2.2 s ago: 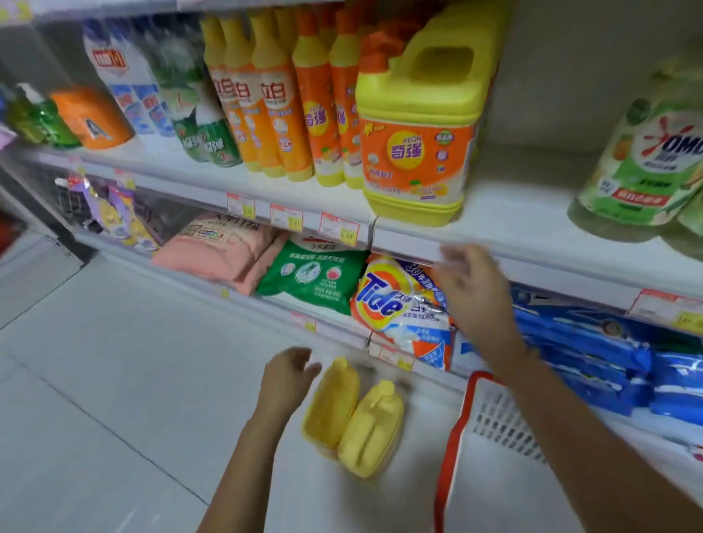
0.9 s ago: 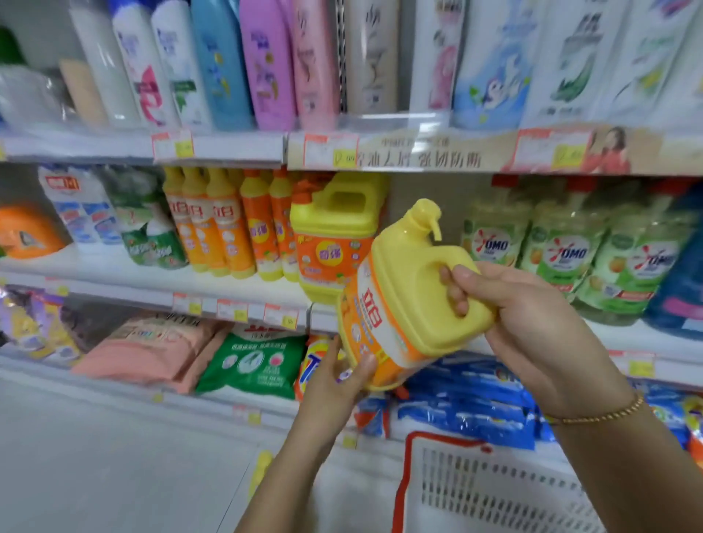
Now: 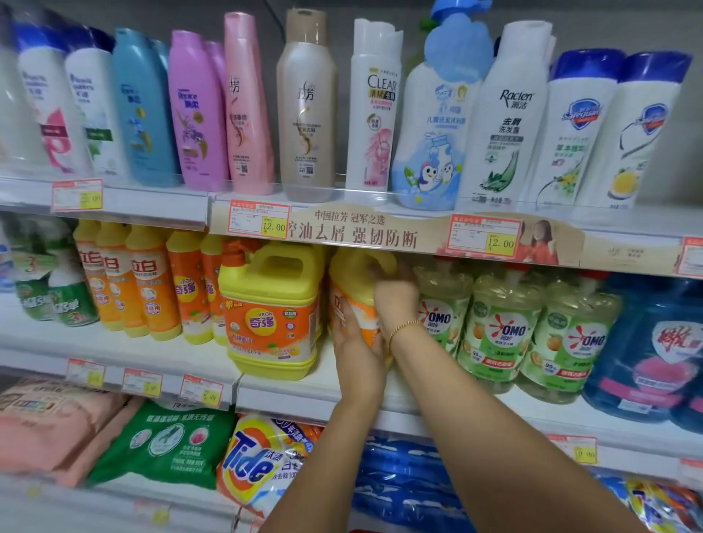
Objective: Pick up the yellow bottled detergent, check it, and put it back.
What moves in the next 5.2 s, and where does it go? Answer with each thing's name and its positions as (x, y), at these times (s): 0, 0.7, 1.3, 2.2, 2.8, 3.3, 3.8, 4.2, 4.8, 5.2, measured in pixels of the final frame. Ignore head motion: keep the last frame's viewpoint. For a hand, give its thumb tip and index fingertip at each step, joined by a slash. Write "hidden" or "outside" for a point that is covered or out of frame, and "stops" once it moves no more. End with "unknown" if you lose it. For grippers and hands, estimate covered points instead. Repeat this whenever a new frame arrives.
yellow detergent jug with pump: outside outside outside outside (294, 449) (373, 327) (363, 321) (365, 311) (362, 335) (362, 335)
left hand: (380, 329)/(337, 290) (375, 369)/(373, 328) (349, 381)/(355, 370) outside outside/(228, 484) (382, 381)/(322, 326) (377, 362)/(324, 315) (367, 364)/(328, 319) (385, 517)/outside outside
right hand: (372, 264)/(383, 261) (390, 329)/(393, 339) (380, 348)/(378, 339) outside (341, 411)/(329, 383) (405, 323)/(404, 307) (390, 284)/(401, 268) (395, 361)/(395, 307) (537, 532)/(527, 503) outside

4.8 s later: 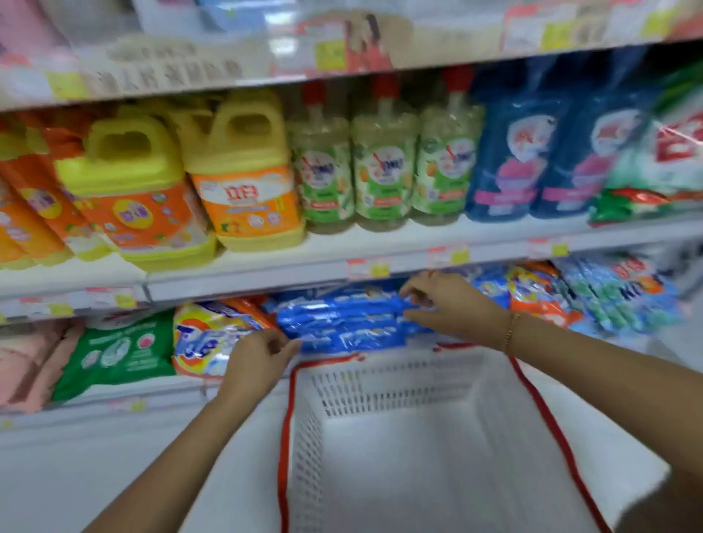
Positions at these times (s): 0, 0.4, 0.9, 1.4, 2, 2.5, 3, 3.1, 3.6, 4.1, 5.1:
white shopping basket with red rim: (423, 451) (439, 467) (424, 435) (419, 367) (78, 66) hidden hidden hidden hidden outside outside
left hand: (298, 338)/(286, 353) (307, 468)/(297, 425) (291, 447)/(286, 415) (254, 421)/(246, 374) outside unknown
right hand: (407, 310)/(403, 294) (545, 426)/(548, 374) (540, 446)/(523, 407) (577, 386)/(564, 362) (537, 197)/(495, 189) outside unknown

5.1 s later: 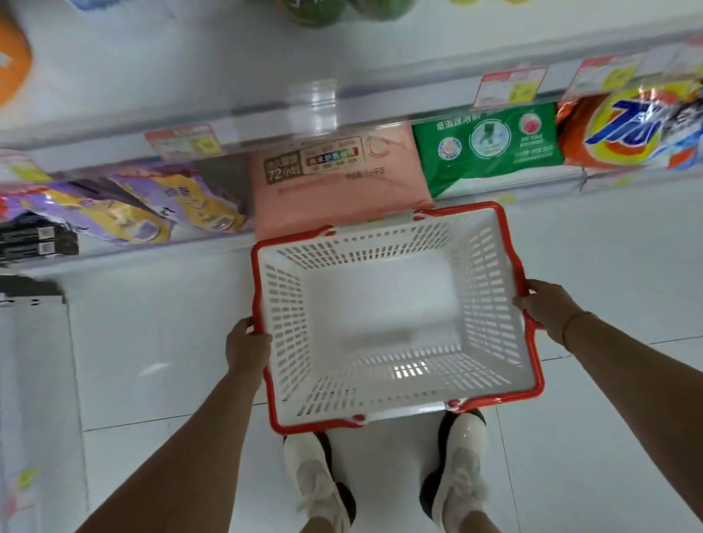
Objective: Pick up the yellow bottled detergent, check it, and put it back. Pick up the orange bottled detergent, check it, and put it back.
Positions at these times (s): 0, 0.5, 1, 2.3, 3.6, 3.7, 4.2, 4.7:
white shopping basket with red rim: (393, 315) (392, 312) (516, 349) stops
slim orange detergent bottle with orange cap: hidden hidden outside outside outside outside outside (651, 178)
left hand: (264, 339)/(260, 317) (271, 311)/(256, 290) (516, 70)/(505, 34) (547, 69)/(487, 70) outside/(690, 21) outside/(679, 49) (688, 157)/(661, 54) (628, 179)/(606, 105)
right hand: (516, 302)/(515, 286) (509, 296)/(512, 286) (626, 53)/(654, 63) outside (575, 236)/(686, 166) (607, 237)/outside outside/(655, 196) (671, 220)/(581, 202)

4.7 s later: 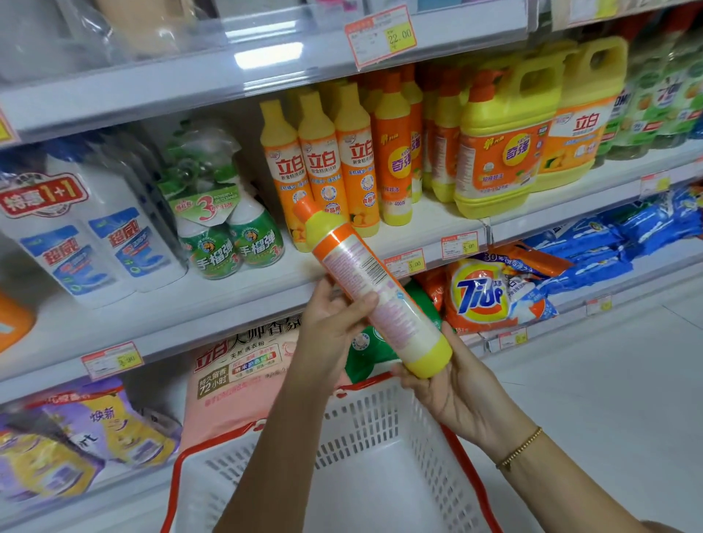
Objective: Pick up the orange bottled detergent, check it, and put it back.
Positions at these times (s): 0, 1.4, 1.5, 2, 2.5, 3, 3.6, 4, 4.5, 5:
slim orange detergent bottle with orange cap: (373, 288) (421, 306) (461, 307) (511, 382) (499, 404) (504, 400) stops
slim orange detergent bottle with orange cap: (394, 152) (394, 152) (394, 152) (394, 152) (394, 152) (394, 152) (412, 142) (429, 227) (370, 284) (374, 273)
left hand: (381, 297)/(362, 268) (439, 347)/(419, 297) (462, 355)/(451, 291) (386, 279)/(382, 241) (388, 270)/(376, 244) (376, 239)/(353, 259) (372, 241)/(354, 261) (391, 227)/(391, 227) (385, 285)/(373, 263) (362, 259)/(358, 237)
right hand: (435, 318)/(391, 328) (433, 319)/(437, 285) (437, 325)/(449, 295) (501, 396)/(509, 372) (492, 414)/(500, 390) (433, 226)/(441, 211) (387, 168)/(397, 169) (406, 281)/(421, 261) (383, 363)/(398, 306) (424, 352)/(413, 310)

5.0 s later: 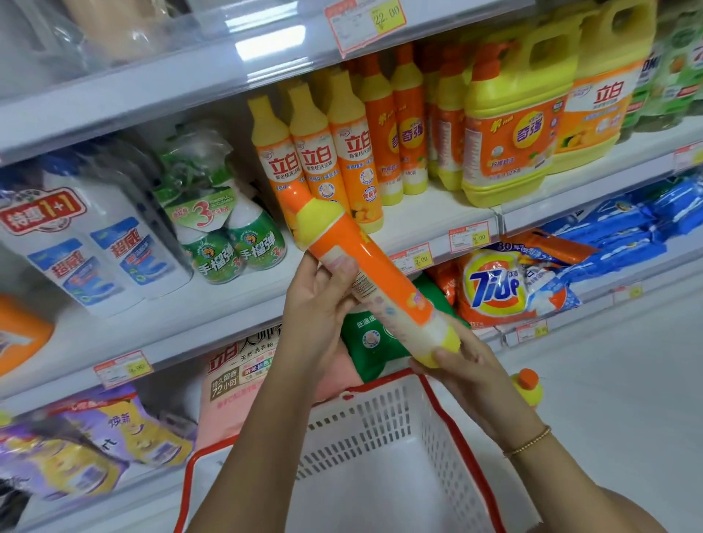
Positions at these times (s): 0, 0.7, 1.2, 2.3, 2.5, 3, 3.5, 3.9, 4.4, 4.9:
slim orange detergent bottle with orange cap: (370, 277) (373, 276) (386, 309) (610, 341) (633, 363) (565, 413) (560, 405) stops
slim orange detergent bottle with orange cap: (411, 123) (411, 123) (411, 123) (411, 123) (411, 123) (411, 123) (411, 123) (411, 123) (412, 127) (420, 139)
left hand: (355, 264)/(352, 239) (362, 259)/(357, 243) (355, 265)/(368, 270) (517, 380)/(509, 354) (533, 410)/(533, 361) (528, 419)/(530, 363) (419, 263)/(399, 240) (368, 265)/(356, 252) stops
right hand: (426, 360)/(416, 313) (437, 342)/(416, 310) (468, 324)/(392, 366) (592, 329)/(620, 308) (623, 347)/(649, 329) (553, 414)/(565, 396) (561, 351)/(566, 340) (409, 145)/(420, 117) (401, 108)/(421, 63) (398, 143)/(420, 103)

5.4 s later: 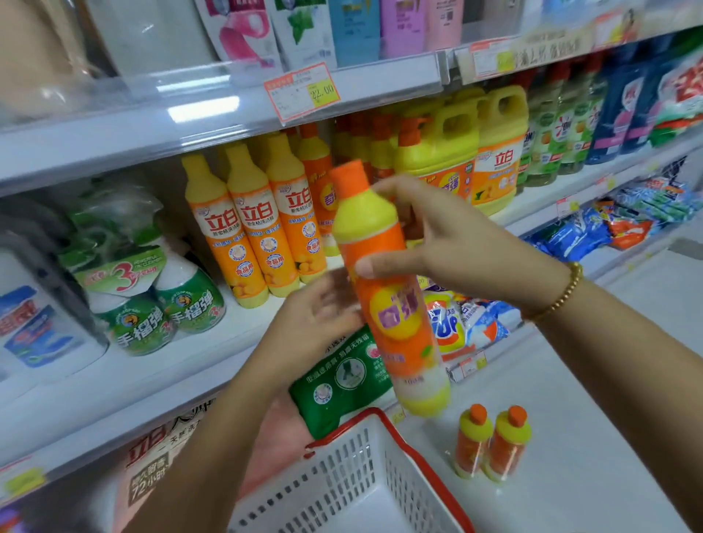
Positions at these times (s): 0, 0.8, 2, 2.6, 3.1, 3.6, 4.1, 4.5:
slim orange detergent bottle with orange cap: (390, 295) (296, 332) (320, 337) (368, 360) (466, 354) (594, 420) (561, 481) (554, 482)
left hand: (371, 322)/(367, 279) (295, 328)/(299, 314) (325, 346)/(313, 310) (344, 333)/(358, 323) (493, 399)/(482, 340) (499, 445)/(486, 388) (501, 456)/(493, 400) (488, 440)/(487, 398)
right hand: (355, 269)/(358, 205) (354, 414)/(379, 344) (386, 395)/(374, 356) (441, 365)/(379, 423) (465, 349)/(471, 303) (590, 412)/(618, 385) (557, 479)/(574, 457) (555, 486)/(565, 459)

